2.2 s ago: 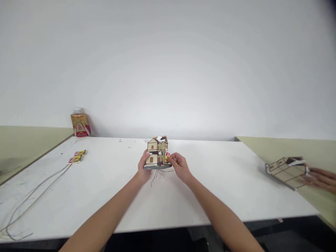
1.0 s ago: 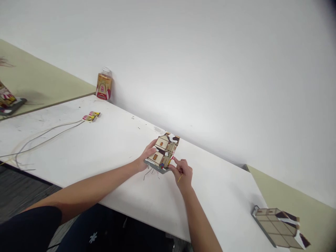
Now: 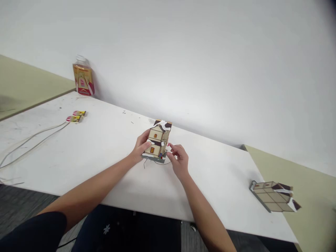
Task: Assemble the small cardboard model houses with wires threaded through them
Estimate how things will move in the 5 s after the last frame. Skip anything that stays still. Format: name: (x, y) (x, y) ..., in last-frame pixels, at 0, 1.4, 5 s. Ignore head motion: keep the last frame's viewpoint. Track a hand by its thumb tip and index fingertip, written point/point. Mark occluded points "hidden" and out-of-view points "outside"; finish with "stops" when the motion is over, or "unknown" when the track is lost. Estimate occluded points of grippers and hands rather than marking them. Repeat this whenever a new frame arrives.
cardboard model house: (158, 141) (158, 148) hidden
left hand: (152, 141)/(157, 130) (157, 151)/(160, 135) unknown
right hand: (169, 151)/(169, 146) (168, 154)/(168, 149) (209, 141)/(218, 136)

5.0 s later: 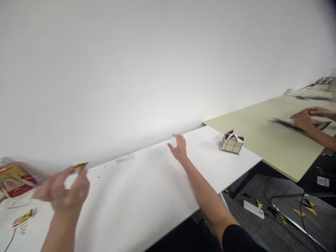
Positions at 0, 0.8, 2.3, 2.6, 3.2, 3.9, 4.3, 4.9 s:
cardboard model house: (232, 143) (219, 139) (150, 158) stops
yellow striped awning piece with wire: hidden (110, 177) (143, 187) (146, 189) (144, 190) (147, 190) (146, 191) (150, 193)
right hand: (170, 143)/(173, 135) (210, 138)/(230, 137) (143, 170)/(142, 182) (140, 182)/(139, 185) (151, 162)/(150, 161) (174, 138)/(175, 139) (163, 147)/(165, 149) (163, 149)/(162, 150)

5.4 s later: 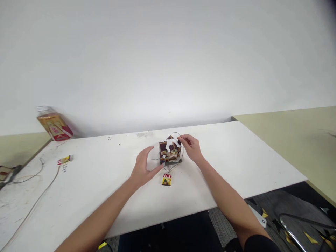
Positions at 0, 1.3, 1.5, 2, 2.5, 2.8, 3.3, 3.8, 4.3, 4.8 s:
cardboard model house: (171, 150) (155, 149) (155, 150) (155, 151) (155, 151) (154, 150) (154, 150) (152, 148) (148, 147) (130, 139)
yellow striped awning piece with wire: (166, 180) (165, 188) (164, 188) (164, 187) (164, 187) (164, 187) (165, 187) (164, 188) (163, 188) (140, 147)
left hand: (161, 165)/(154, 147) (154, 155)/(142, 145) (155, 157)/(142, 145) (156, 158)/(143, 145) (156, 158)/(142, 145) (156, 157)/(142, 145) (156, 156)/(142, 145) (152, 154)/(140, 146) (145, 152)/(133, 145) (127, 144)/(122, 145)
right hand: (181, 139)/(179, 139) (169, 153)/(167, 155) (168, 154)/(167, 156) (169, 152)/(169, 155) (167, 161)/(163, 159) (167, 159)/(164, 158) (164, 159)/(164, 157) (164, 160)/(165, 161) (151, 187)/(154, 183) (144, 194)/(150, 191)

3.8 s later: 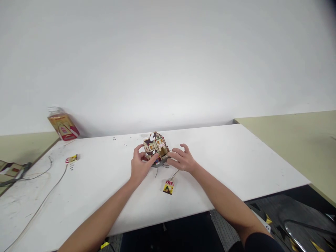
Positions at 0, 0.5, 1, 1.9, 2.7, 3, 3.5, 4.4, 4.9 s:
cardboard model house: (156, 148) (152, 147) (136, 139) (148, 145) (153, 149) (154, 149) (154, 150) (152, 151) (152, 153)
yellow striped awning piece with wire: (168, 188) (167, 187) (146, 146) (151, 152) (161, 152) (161, 152) (162, 152) (159, 154) (159, 156)
left hand: (157, 154)/(144, 146) (150, 152)/(138, 145) (133, 144)/(128, 144) (147, 149)/(137, 146) (153, 154)/(143, 146) (154, 155)/(143, 146) (155, 156)/(144, 146) (158, 159)/(144, 146) (158, 161)/(147, 146)
right hand: (168, 159)/(169, 161) (155, 185)/(158, 182) (149, 192)/(154, 190) (160, 167)/(158, 160) (168, 156)/(164, 154) (167, 156)/(163, 154) (165, 157)/(163, 153) (162, 161)/(160, 157) (162, 162)/(162, 162)

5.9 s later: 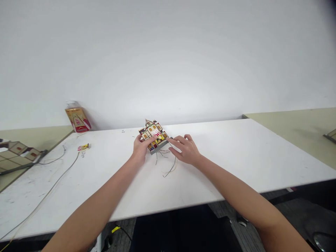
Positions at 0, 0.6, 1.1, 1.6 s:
cardboard model house: (154, 136) (158, 138) (161, 141) (148, 133)
yellow striped awning piece with wire: (159, 138) (163, 138) (167, 142) (153, 133)
left hand: (157, 137)/(149, 132) (160, 137)/(154, 134) (164, 140)/(156, 136) (150, 132)/(143, 128)
right hand: (171, 148)/(166, 140) (168, 148)/(161, 147) (169, 148)/(166, 152) (176, 139)/(169, 136)

